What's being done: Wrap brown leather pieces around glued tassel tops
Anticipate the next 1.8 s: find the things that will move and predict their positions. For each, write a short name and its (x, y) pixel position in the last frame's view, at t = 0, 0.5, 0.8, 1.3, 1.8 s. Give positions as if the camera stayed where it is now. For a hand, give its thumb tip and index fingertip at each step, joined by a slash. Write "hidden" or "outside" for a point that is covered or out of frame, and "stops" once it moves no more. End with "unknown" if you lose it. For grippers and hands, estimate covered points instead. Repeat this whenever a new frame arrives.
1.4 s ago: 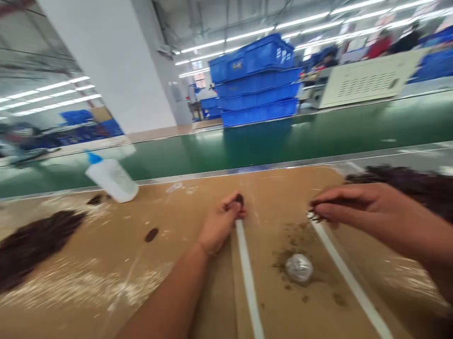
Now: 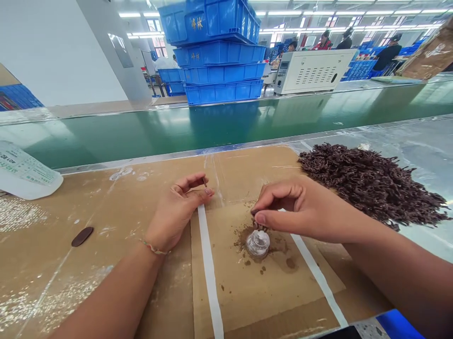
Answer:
brown oval leather piece: (205, 184) (232, 201) (241, 209) stops
small dark brown tassel: (258, 220) (264, 199) (255, 200) (247, 205) (245, 207)
left hand: (215, 190)/(207, 177) (238, 211)/(234, 186) (248, 221)/(247, 192) stops
right hand: (255, 222)/(255, 223) (260, 192)/(259, 195) (257, 198)/(251, 197) (250, 206)/(244, 203) (247, 211)/(245, 213)

